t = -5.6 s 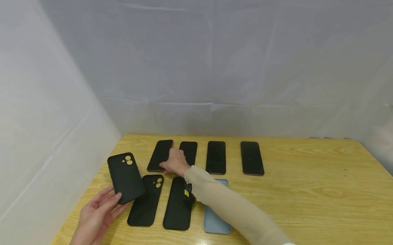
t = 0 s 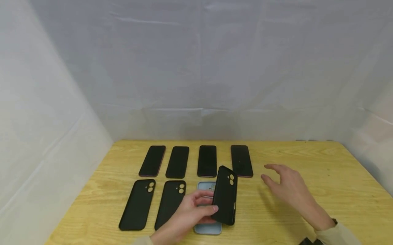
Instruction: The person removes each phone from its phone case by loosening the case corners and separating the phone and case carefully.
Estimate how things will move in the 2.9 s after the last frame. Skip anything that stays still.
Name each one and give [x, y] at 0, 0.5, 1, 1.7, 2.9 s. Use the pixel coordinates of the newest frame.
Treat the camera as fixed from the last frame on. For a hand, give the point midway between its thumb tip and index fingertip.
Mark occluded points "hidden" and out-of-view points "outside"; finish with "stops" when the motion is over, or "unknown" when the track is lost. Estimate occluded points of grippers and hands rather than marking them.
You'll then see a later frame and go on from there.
black phone case: [225, 195] [232, 198] [237, 198] [247, 203] [250, 205]
left hand: [211, 198] [220, 197] [228, 202] [236, 218] [239, 223]

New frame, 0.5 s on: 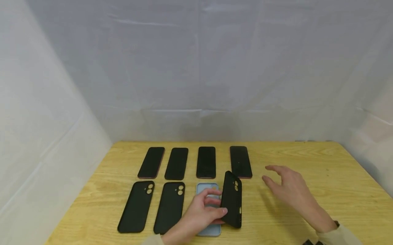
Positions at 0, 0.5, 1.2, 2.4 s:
black phone case: [232, 199] [236, 199] [246, 204] [249, 206]
left hand: [219, 198] [227, 203] [235, 220] [238, 224]

